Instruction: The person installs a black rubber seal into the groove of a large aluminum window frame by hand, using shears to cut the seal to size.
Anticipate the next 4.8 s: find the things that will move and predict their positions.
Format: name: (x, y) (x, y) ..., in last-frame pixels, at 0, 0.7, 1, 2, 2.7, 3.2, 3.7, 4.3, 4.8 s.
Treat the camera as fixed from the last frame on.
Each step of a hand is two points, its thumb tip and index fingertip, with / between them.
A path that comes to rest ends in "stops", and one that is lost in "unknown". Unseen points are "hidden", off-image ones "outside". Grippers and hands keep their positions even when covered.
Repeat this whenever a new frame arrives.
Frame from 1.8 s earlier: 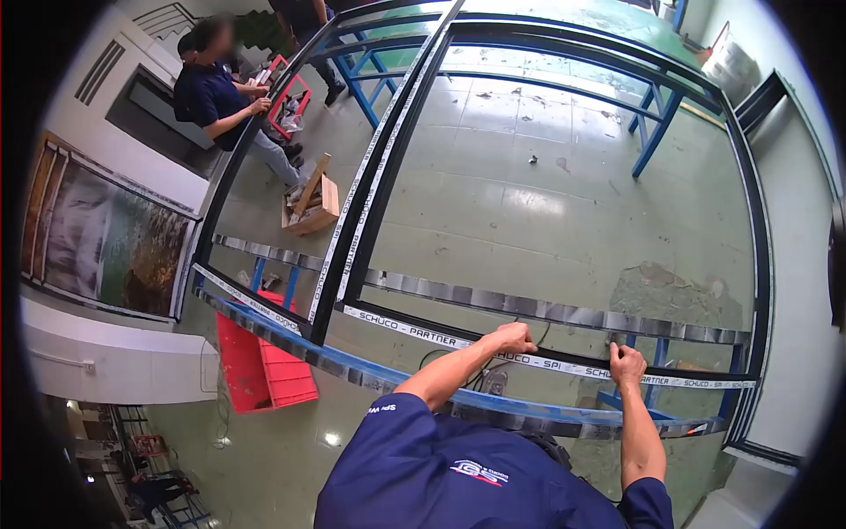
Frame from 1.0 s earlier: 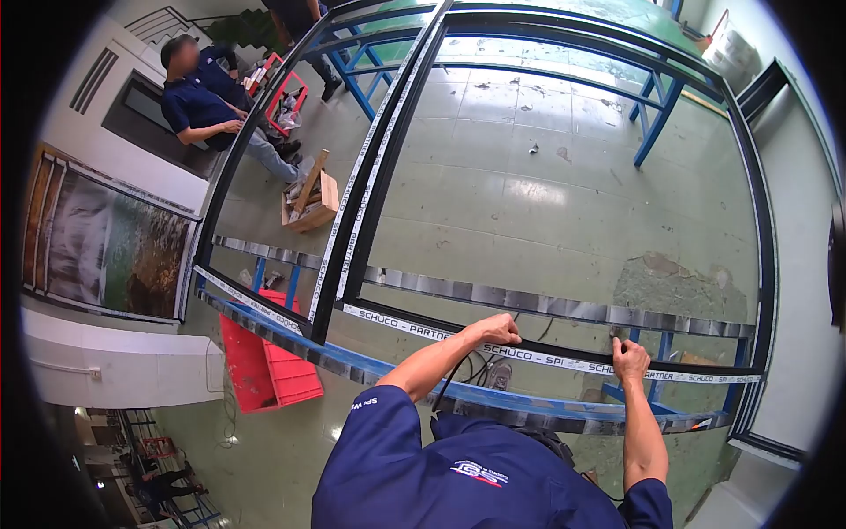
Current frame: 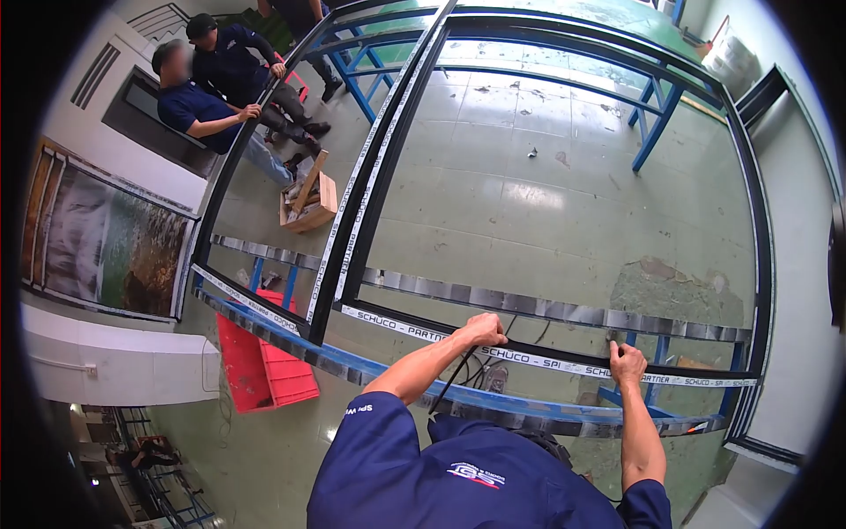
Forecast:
black rubber seal strip: (463, 362) (464, 361) (463, 362) (460, 363) (464, 359) (462, 363) (462, 360) (465, 355) (431, 303)
left hand: (505, 342)/(498, 338) (498, 340)/(492, 337) (498, 341)/(490, 337) (506, 345)/(498, 340) (499, 341)/(492, 336) (494, 340)/(490, 334) (496, 339)/(488, 334) (456, 377)/(444, 367) (408, 298)/(405, 295)
right hand: (614, 343)/(620, 354) (614, 342)/(619, 354) (614, 342)/(619, 353) (613, 342)/(618, 353) (614, 342)/(619, 353) (615, 342)/(619, 353) (593, 347)/(601, 351) (486, 338)/(487, 335) (488, 337)/(491, 337)

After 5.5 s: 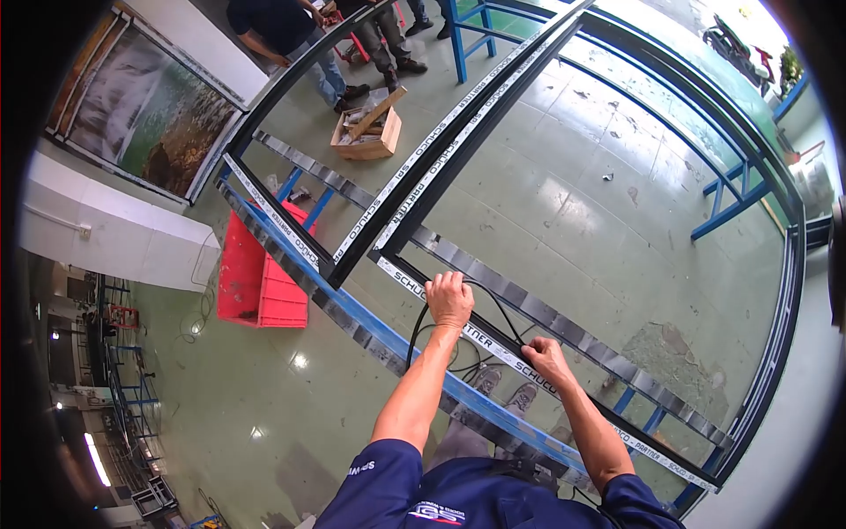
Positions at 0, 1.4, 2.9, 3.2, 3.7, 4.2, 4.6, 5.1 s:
black rubber seal strip: (486, 291) (481, 305) (483, 305) (484, 304) (469, 310) (447, 297) (450, 300) (459, 305)
left hand: (462, 283)/(460, 278) (455, 280)/(452, 288) (457, 280)/(453, 287) (456, 280)/(453, 288) (441, 280)/(436, 293) (505, 335)/(506, 324) (508, 339)/(507, 335) (508, 341)/(504, 337)

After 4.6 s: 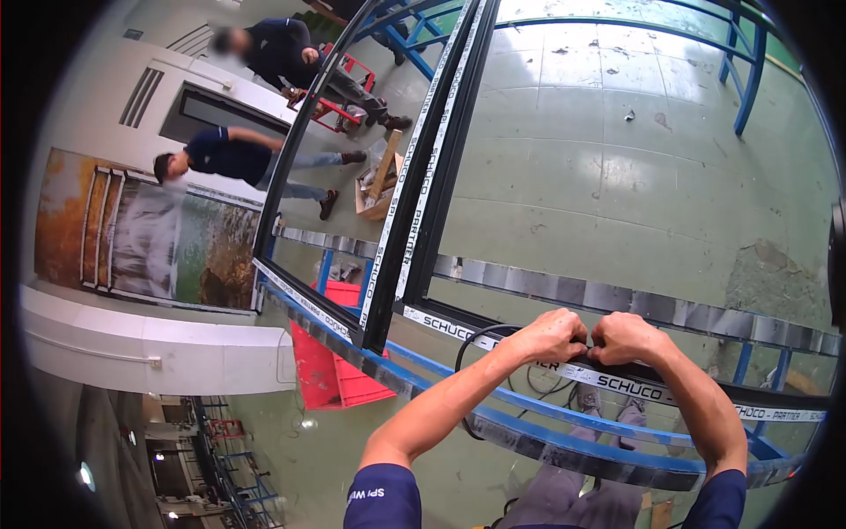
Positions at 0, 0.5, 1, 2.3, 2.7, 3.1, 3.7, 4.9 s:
black rubber seal strip: (492, 328) (503, 331) (576, 330) (575, 321) (578, 335) (589, 340) (597, 354) (501, 331)
left hand: (579, 350)/(578, 345) (582, 352)/(576, 347) (572, 348)/(563, 345) (578, 352)/(571, 348) (578, 352)/(572, 348) (582, 350)/(562, 349) (588, 350)/(569, 349) (637, 372)/(620, 366)
right hand: (595, 355)/(601, 348) (599, 354)/(598, 351) (597, 358)/(590, 356) (593, 357)/(590, 356) (588, 355)/(589, 356) (598, 360)/(609, 349) (719, 416)/(736, 371) (720, 424)/(734, 375)

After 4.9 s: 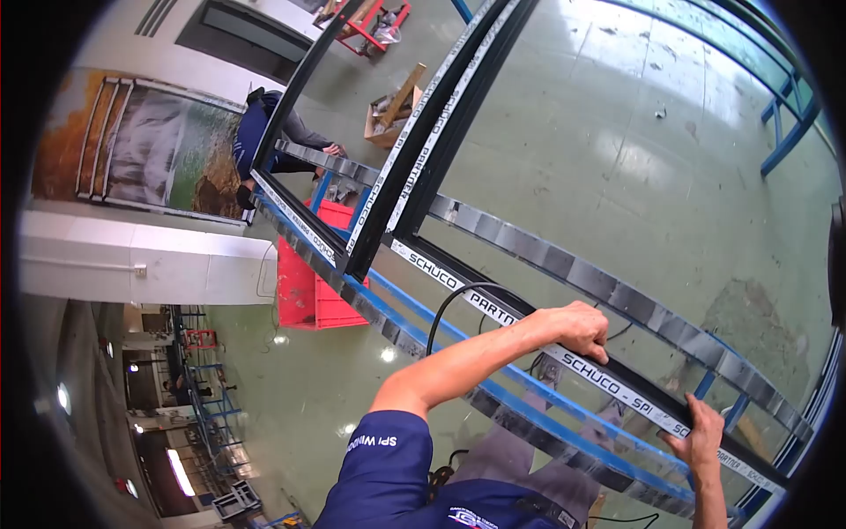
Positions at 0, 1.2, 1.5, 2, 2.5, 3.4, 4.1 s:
black rubber seal strip: (482, 284) (466, 287) (468, 286) (470, 288) (463, 291) (572, 335) (575, 335)
left hand: (602, 361)/(588, 349) (538, 283)/(528, 275) (539, 281)/(528, 276) (540, 281)/(529, 277) (541, 284)/(530, 280) (540, 279)/(531, 285) (533, 281)/(525, 274)
right hand: (665, 440)/(691, 398) (544, 320)/(545, 312) (550, 321)/(555, 319) (595, 347)/(605, 350) (627, 372)/(634, 375) (629, 365)/(629, 374) (635, 369)/(620, 366)

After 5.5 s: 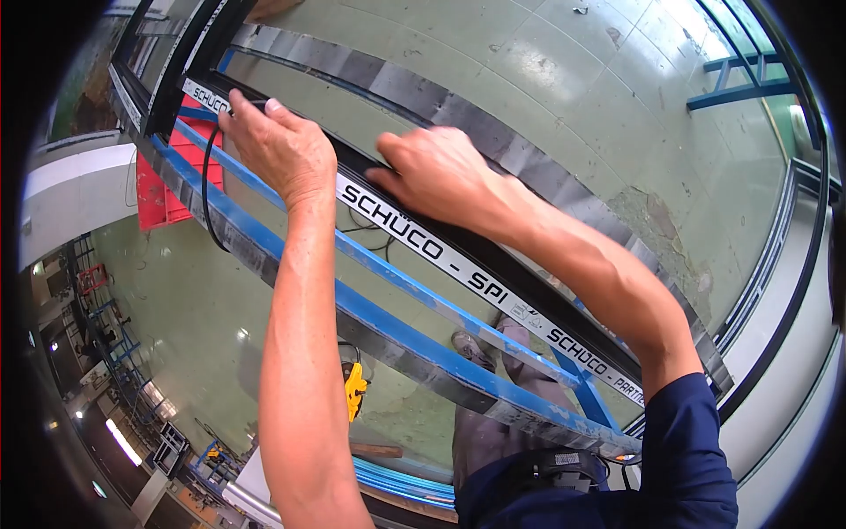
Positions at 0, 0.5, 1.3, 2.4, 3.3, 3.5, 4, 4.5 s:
black rubber seal strip: (337, 143) (277, 104) (309, 121) (300, 118) (324, 136) (323, 136) (311, 124) (319, 132)
left hand: (273, 99)/(234, 91) (256, 122)/(247, 134) (257, 117)/(246, 132) (262, 111)/(257, 131) (266, 116)/(251, 138) stops
right hand: (373, 177)/(402, 164) (320, 137)/(345, 135) (447, 207)/(447, 232) (338, 140)/(360, 170) (458, 223)/(471, 251) (471, 237)/(487, 242) (360, 164)/(376, 160) (368, 169)/(393, 167)

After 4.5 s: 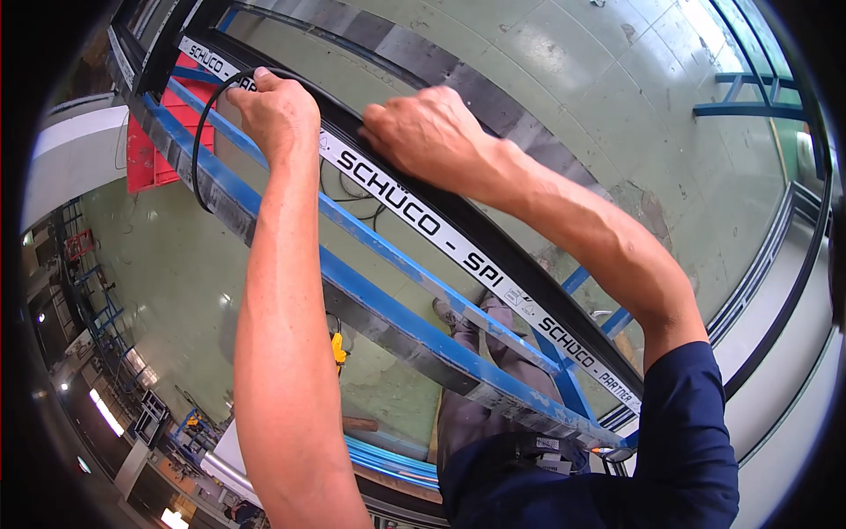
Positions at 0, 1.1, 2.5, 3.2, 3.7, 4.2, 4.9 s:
black rubber seal strip: (317, 91) (329, 98) (363, 114) (352, 114) (363, 118) (333, 99) (349, 111)
right hand: (366, 133)/(392, 132) (468, 216)/(496, 220) (544, 287)/(568, 282) (516, 257)/(544, 261) (550, 295)/(573, 294) (503, 203)/(500, 226) (553, 283)/(557, 290)

